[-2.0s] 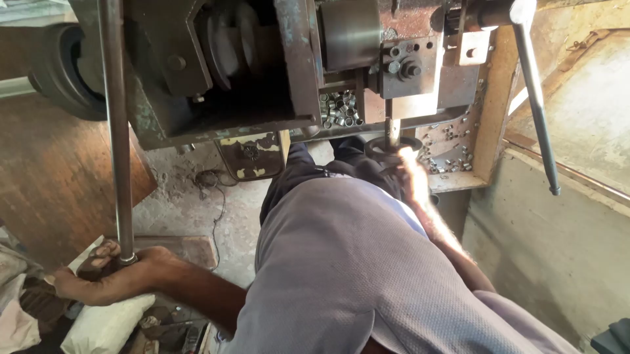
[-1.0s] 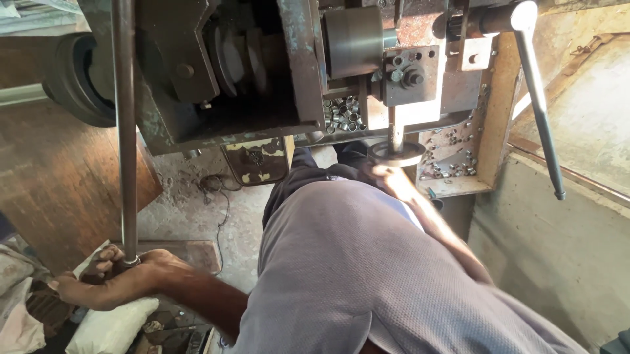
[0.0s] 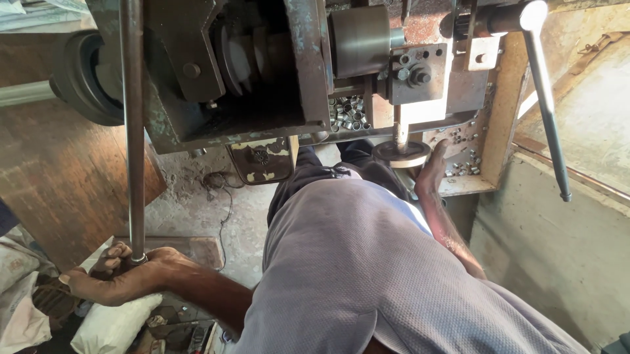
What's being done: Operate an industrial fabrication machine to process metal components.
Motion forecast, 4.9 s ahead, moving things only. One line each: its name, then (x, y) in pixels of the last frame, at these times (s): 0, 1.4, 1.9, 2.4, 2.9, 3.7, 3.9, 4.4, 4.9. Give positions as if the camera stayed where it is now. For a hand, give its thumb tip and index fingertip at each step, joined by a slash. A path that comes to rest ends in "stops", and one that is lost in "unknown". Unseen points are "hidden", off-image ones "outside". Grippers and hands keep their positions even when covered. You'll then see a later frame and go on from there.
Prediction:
long steel lever: (135, 130) (146, 130) (143, 128) (142, 129) (146, 127) (147, 126) (141, 125) (146, 125) (149, 123)
left hand: (73, 285)/(89, 261) (80, 290)/(83, 256) (76, 287)/(88, 260) (81, 288)/(80, 259) (82, 279)/(91, 256) (79, 274)/(100, 258) (73, 275)/(88, 256) (77, 276)/(91, 258) (84, 276)/(88, 251)
right hand: (448, 144)/(419, 143) (389, 167)/(383, 162) (401, 166)/(394, 169) (449, 145)/(417, 146) (404, 152)/(390, 152) (378, 157)/(378, 158) (402, 170)/(397, 167) (438, 153)/(418, 165) (451, 142)/(421, 142)

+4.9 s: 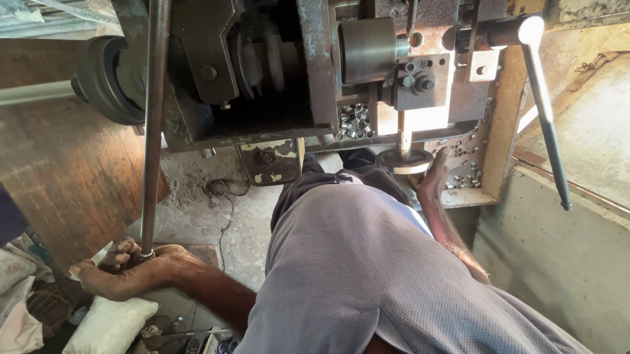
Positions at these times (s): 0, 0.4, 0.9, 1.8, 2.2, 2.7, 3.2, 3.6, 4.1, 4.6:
left hand: (83, 279)/(88, 254) (84, 277)/(93, 255) (82, 275)/(96, 261) (76, 279)/(87, 257) (82, 281)/(86, 256) (81, 282)/(82, 255) (79, 272)/(90, 259) (105, 275)/(116, 264) (77, 276)/(90, 263) (81, 275)/(91, 258)
right hand: (448, 151)/(419, 152) (440, 159)/(415, 163) (408, 185)/(394, 174) (381, 176)/(380, 178) (446, 153)/(419, 167) (447, 151)/(430, 151) (416, 167)/(409, 158) (391, 167)/(392, 167) (404, 172)/(399, 163) (446, 153)/(416, 158)

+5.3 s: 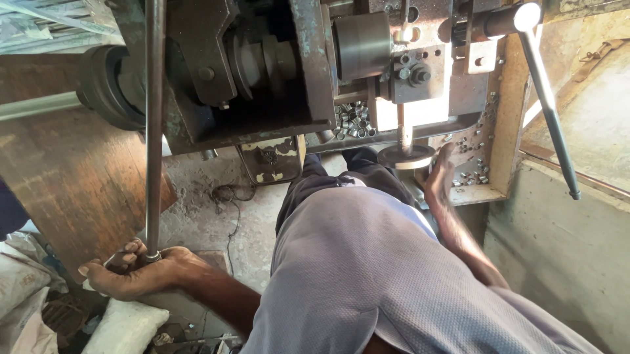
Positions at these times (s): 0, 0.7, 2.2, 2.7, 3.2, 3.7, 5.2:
left hand: (90, 275)/(105, 259) (106, 264)/(128, 258) (92, 277)/(106, 258) (89, 272)/(107, 263) (98, 272)/(113, 258) (89, 270)/(105, 259) (93, 271)/(112, 262)
right hand: (451, 145)/(420, 158) (386, 166)/(383, 161) (452, 148)/(423, 160) (416, 160)/(409, 160) (386, 169)/(377, 161) (384, 169)/(385, 166) (423, 177)/(410, 176)

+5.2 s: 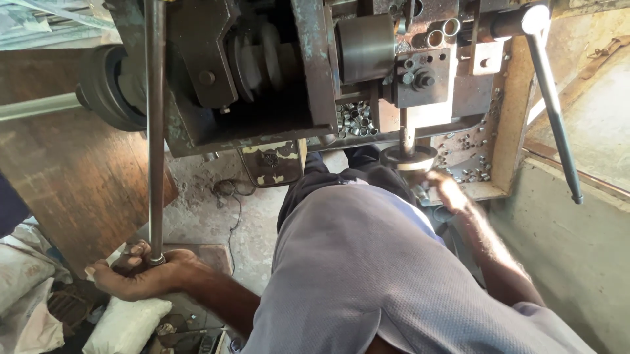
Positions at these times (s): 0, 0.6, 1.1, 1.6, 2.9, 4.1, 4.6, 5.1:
left hand: (96, 270)/(115, 261) (90, 271)/(104, 257) (94, 277)/(105, 257) (99, 274)/(103, 252) (94, 272)/(105, 254) (96, 272)/(116, 262) (92, 269)/(112, 261) (106, 268)/(123, 262)
right hand: (426, 178)/(413, 177) (401, 176)/(397, 171) (435, 162)/(418, 164) (456, 148)/(426, 152) (421, 162)/(395, 167) (459, 147)/(425, 158) (390, 169)/(387, 169) (386, 175)/(381, 164)

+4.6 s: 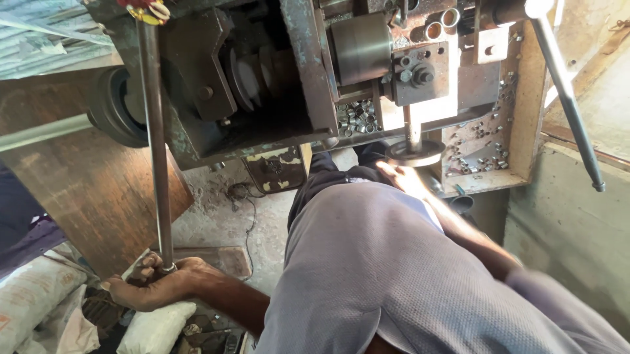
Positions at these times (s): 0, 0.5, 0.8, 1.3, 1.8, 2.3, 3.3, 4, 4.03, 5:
left hand: (111, 285)/(129, 276) (124, 282)/(140, 276) (113, 289)/(129, 275) (112, 288)/(136, 280) (112, 286)/(134, 279) (112, 289)/(133, 280) (110, 292)/(115, 272) (116, 294)/(114, 272) (116, 294)/(114, 272) (111, 289)/(118, 275)
right hand: (396, 164)/(393, 164) (393, 169)/(387, 158) (396, 156)/(389, 156) (403, 165)/(401, 170) (465, 138)/(444, 162) (455, 143)/(429, 154) (392, 171)/(392, 166) (458, 143)/(431, 148) (460, 143)/(432, 148) (421, 161)/(417, 157)

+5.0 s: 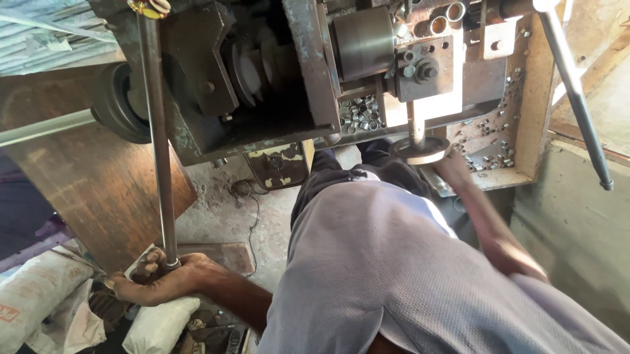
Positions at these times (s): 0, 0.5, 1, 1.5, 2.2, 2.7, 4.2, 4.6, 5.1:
left hand: (115, 283)/(122, 270) (123, 285)/(132, 268) (114, 288)/(121, 270) (116, 284)/(127, 269) (117, 282)/(126, 268) (118, 281)/(127, 263) (114, 283)/(123, 269) (110, 284)/(120, 269) (124, 284)/(136, 270)
right hand: (425, 159)/(420, 155) (397, 162)/(396, 155) (399, 162)/(398, 158) (468, 136)/(439, 156) (402, 157)/(396, 160) (398, 174)/(391, 162) (466, 135)/(432, 151) (403, 162)/(399, 159) (407, 167)/(399, 155)

